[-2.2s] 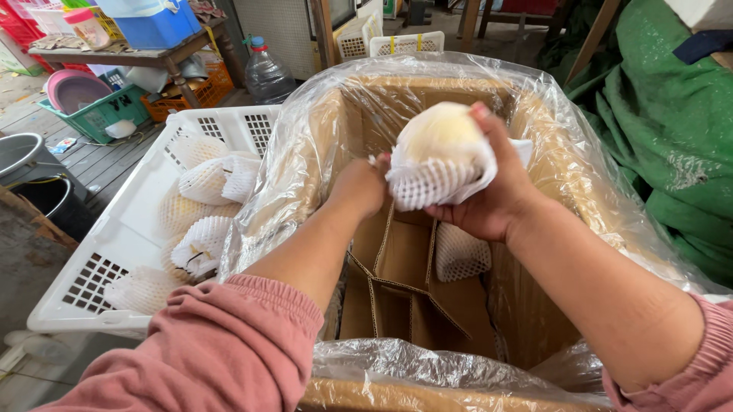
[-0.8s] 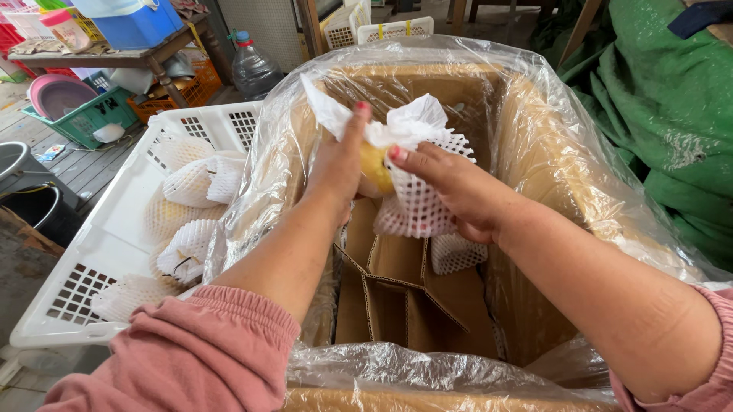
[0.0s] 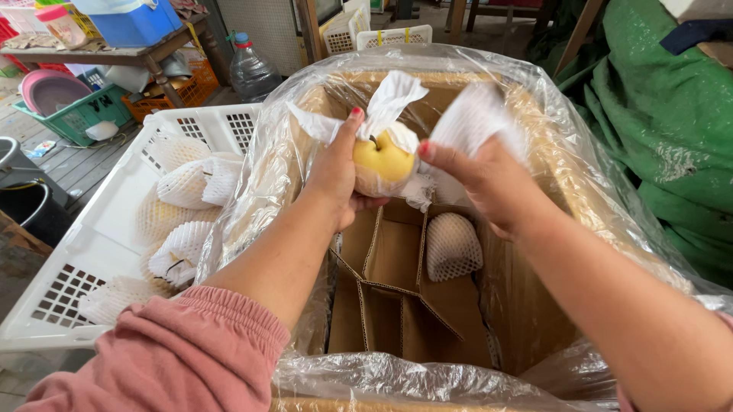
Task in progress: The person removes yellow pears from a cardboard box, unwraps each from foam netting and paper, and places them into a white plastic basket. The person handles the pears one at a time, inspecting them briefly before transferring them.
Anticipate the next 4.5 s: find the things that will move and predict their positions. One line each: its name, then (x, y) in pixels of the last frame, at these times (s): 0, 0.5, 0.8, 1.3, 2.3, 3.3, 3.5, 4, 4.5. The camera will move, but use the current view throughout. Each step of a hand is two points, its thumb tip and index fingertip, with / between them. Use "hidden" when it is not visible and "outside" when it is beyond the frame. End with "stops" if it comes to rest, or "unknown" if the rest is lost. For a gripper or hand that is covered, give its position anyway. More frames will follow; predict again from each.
yellow pear: (383, 164) (401, 176) (416, 172) (468, 131) (460, 135) (382, 125) (367, 124) (389, 135) (328, 110)
white foam net sleeve: (475, 132) (408, 229) (419, 227) (453, 190) (464, 205) (463, 185) (469, 181) (470, 156) (488, 193)
white wrapping paper: (380, 117) (401, 134) (378, 128) (411, 127) (431, 176) (410, 190) (417, 185) (427, 199) (443, 163)
left hand: (356, 116)/(374, 136) (383, 129)/(393, 137) (347, 122)/(344, 124) (373, 149)/(352, 126) (391, 159)/(408, 149) (352, 97)/(361, 100) (323, 86)/(356, 106) (353, 101)/(361, 101) (276, 93)/(358, 103)
right hand: (422, 147)/(428, 156) (405, 166)/(384, 184) (418, 161)/(400, 176) (495, 98)/(429, 127) (485, 108)/(441, 135) (445, 176)/(436, 177) (455, 158)/(432, 166) (428, 172)/(431, 181) (481, 140)/(453, 148)

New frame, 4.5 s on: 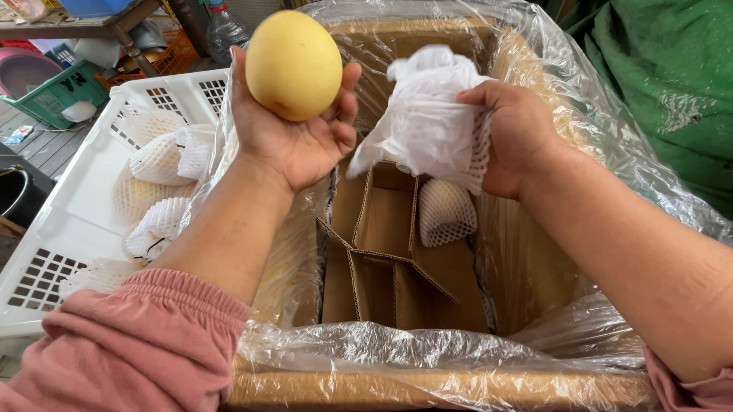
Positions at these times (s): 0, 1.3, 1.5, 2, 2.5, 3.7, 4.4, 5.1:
yellow pear: (293, 65) (326, 92) (319, 100) (340, 116) (308, 98) (411, 109) (517, 52) (431, 114)
white foam net sleeve: (476, 151) (478, 130) (474, 133) (462, 145) (471, 136) (437, 163) (421, 132) (406, 102)
white wrapping paper: (426, 120) (424, 94) (428, 99) (412, 109) (428, 102) (421, 83) (379, 119) (432, 161)
left hand: (230, 47)/(326, 55) (278, 50)/(340, 66) (277, 61)/(331, 71) (306, 65)/(335, 77) (257, 41)/(299, 39) (383, 61)/(366, 33) (351, 95)/(440, 113) (431, 122)/(428, 124)
right hand: (468, 91)/(438, 102) (463, 85)/(452, 94) (458, 95)/(453, 100) (441, 108)/(427, 117) (459, 95)/(447, 103) (410, 99)/(400, 102) (678, 1)/(453, 55) (420, 129)/(419, 97)

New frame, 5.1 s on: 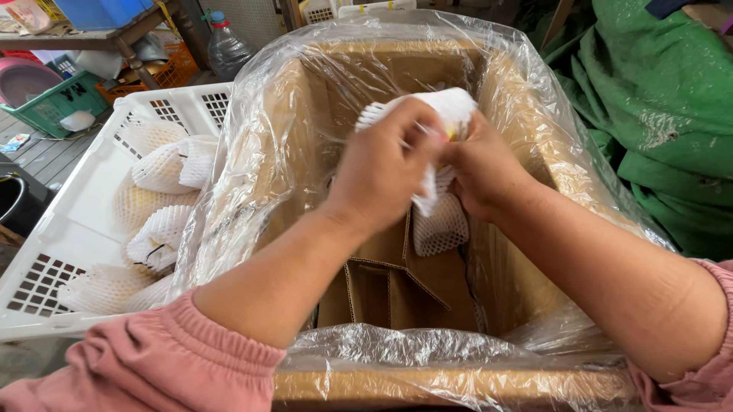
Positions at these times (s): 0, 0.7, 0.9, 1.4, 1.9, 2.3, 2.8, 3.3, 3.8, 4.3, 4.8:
yellow pear: (435, 128) (364, 116) (266, 97) (170, 191) (122, 202) (141, 209) hidden hidden hidden hidden hidden
white foam net sleeve: (412, 117) (362, 107) (263, 82) (164, 179) (122, 202) (141, 209) hidden hidden hidden hidden hidden
white wrapping paper: (433, 172) (376, 122) (277, 97) (178, 180) hidden hidden hidden hidden hidden hidden hidden
yellow pear: (440, 227) (440, 227) (440, 227) (440, 227) (440, 227) (440, 227) (431, 222) (426, 238) (427, 223) (400, 105) (424, 135)
white foam net sleeve: (440, 227) (440, 227) (440, 227) (440, 227) (440, 227) (440, 227) (431, 222) (426, 238) (427, 223) (405, 105) (424, 135)
left hand: (434, 136)/(431, 138) (325, 69)/(364, 72) (202, 66)/(258, 65) (115, 175)/(162, 177) (102, 194)/(155, 190) (267, 171)/(292, 154) (401, 327)/(394, 309) (398, 329)/(385, 311) (399, 303)/(391, 285) (388, 49)/outside (400, 84)/(387, 70)
right hand: (422, 142)/(422, 113) (379, 195)/(386, 94) (363, 245)/(345, 171) (302, 240)/(279, 205) (155, 212)/(130, 164) (327, 132)/(315, 123) (421, 231)/(423, 186) (428, 257)/(435, 205) (430, 238)/(427, 211) (439, 83)/(401, 108) (451, 85)/(398, 102)

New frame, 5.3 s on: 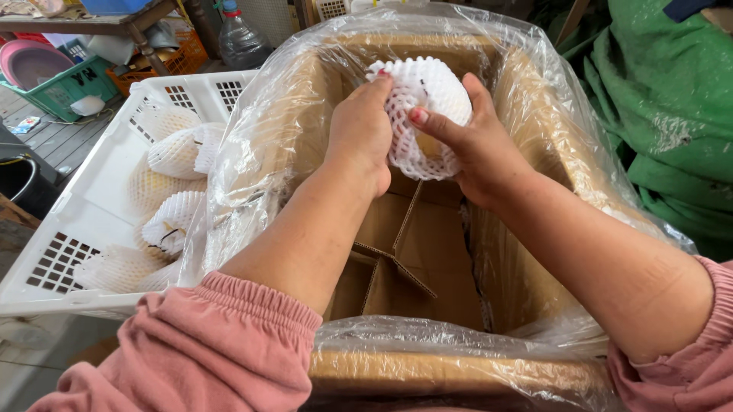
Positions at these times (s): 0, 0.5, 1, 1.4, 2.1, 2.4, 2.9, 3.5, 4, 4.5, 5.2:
yellow pear: (428, 119) (420, 125) (475, 70) (443, 139) (443, 129) (462, 117) (411, 108) (353, 78) (374, 77) (446, 113) (451, 101)
white foam net sleeve: (424, 117) (408, 120) (446, 154) (441, 204) (437, 200) (446, 186) (449, 176) (473, 147) (528, 103) (472, 178) (479, 173)
white wrapping paper: hidden (419, 117) (475, 59) (444, 90) (424, 144) (427, 133) (452, 106) (471, 96) (456, 91) (476, 72) (505, 66)
left hand: (381, 74)/(405, 77) (365, 66)/(373, 83) (400, 137)/(398, 138) (457, 127)/(430, 94) (396, 122)/(410, 123) (397, 136)/(398, 97) (439, 122)/(394, 75) (290, 55)/(378, 70) (388, 71)/(339, 42) (458, 151)/(436, 50) (469, 156)/(417, 56)
right hand: (417, 115)/(438, 81) (418, 119)/(401, 133) (539, 30)/(432, 55) (469, 89)/(402, 131) (487, 97)/(414, 123) (502, 98)/(431, 104) (475, 106)/(435, 124) (531, 80)/(488, 80) (495, 78)/(487, 95) (492, 77)/(424, 89) (512, 73)/(444, 78)

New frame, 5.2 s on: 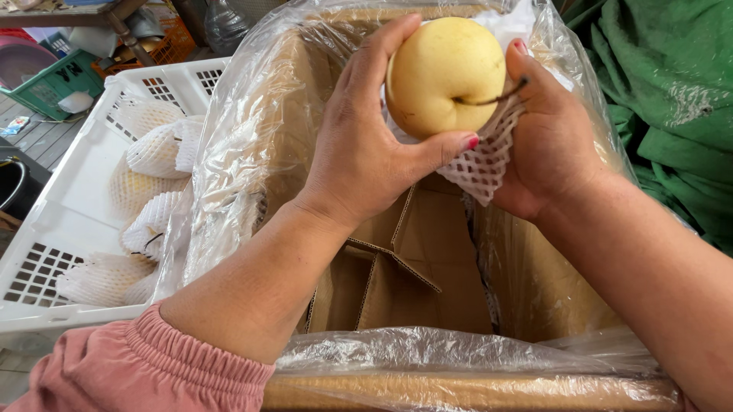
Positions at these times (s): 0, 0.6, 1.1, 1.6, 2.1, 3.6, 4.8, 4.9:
yellow pear: (447, 78) (437, 90) (532, 28) (526, 23) (459, 74) (439, 248) (293, 171) (212, 121)
white foam net sleeve: (481, 160) (457, 179) (502, 163) (492, 188) (470, 174) (445, 241) (288, 162) (204, 111)
white wrapping paper: (510, 34) (494, 88) (434, 80) (438, 83) (378, 108) (455, 278) hidden hidden
left hand: (470, 141)/(407, 26) (471, 143)/(413, 29) (320, 74)/(334, 79) (448, 111)/(477, 150) (404, 107)/(409, 125) (462, 297)/(453, 219) (294, 175)/(282, 120) (217, 130)/(189, 89)
right hand: (518, 41)/(440, 52) (452, 87)/(412, 95) outside outside/(429, 10) (523, 22)/(398, 71) (442, 281)/(433, 185) (478, 274)/(409, 217) (461, 296)/(401, 247)

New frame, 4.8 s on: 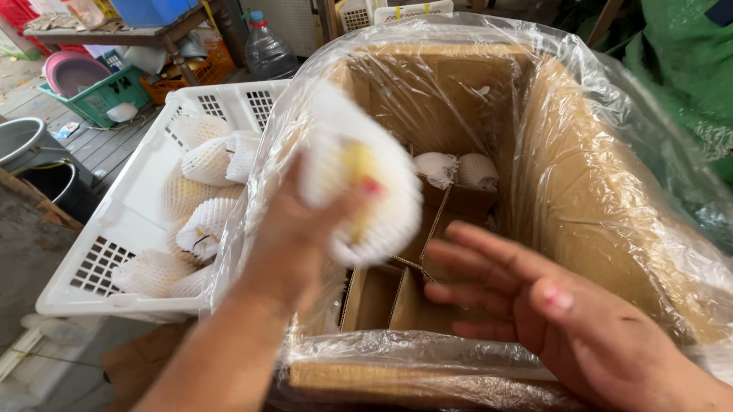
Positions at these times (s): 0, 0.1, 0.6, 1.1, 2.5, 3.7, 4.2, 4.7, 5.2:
yellow pear: (361, 189) (290, 143) hidden hidden hidden (156, 259) stops
white foam net sleeve: (357, 181) (284, 134) hidden hidden hidden (156, 259) stops
paper-wrapped yellow pear: (435, 168) (435, 168) (435, 168) (435, 168) (449, 144) (505, 282) (519, 274) (529, 245) (537, 272)
white foam net sleeve: (435, 168) (435, 168) (435, 168) (435, 168) (449, 144) (505, 282) (519, 271) (491, 238) (479, 255)
left hand: (367, 192)/(349, 145) (298, 151)/(271, 115) (292, 146)/(259, 106) (446, 212)/(438, 206) (451, 164)/(452, 131) (516, 295)/(507, 216) (501, 227)/(509, 213) (444, 174)/(472, 187) (441, 215)/(439, 233)
right hand: (537, 288)/(460, 237) (519, 307)/(453, 264) (494, 330)/(453, 287) (479, 331)/(451, 300) (486, 314)/(473, 280) (500, 333)/(494, 222) (505, 278)/(489, 218) (531, 264)/(524, 186) (560, 269)/(538, 257)

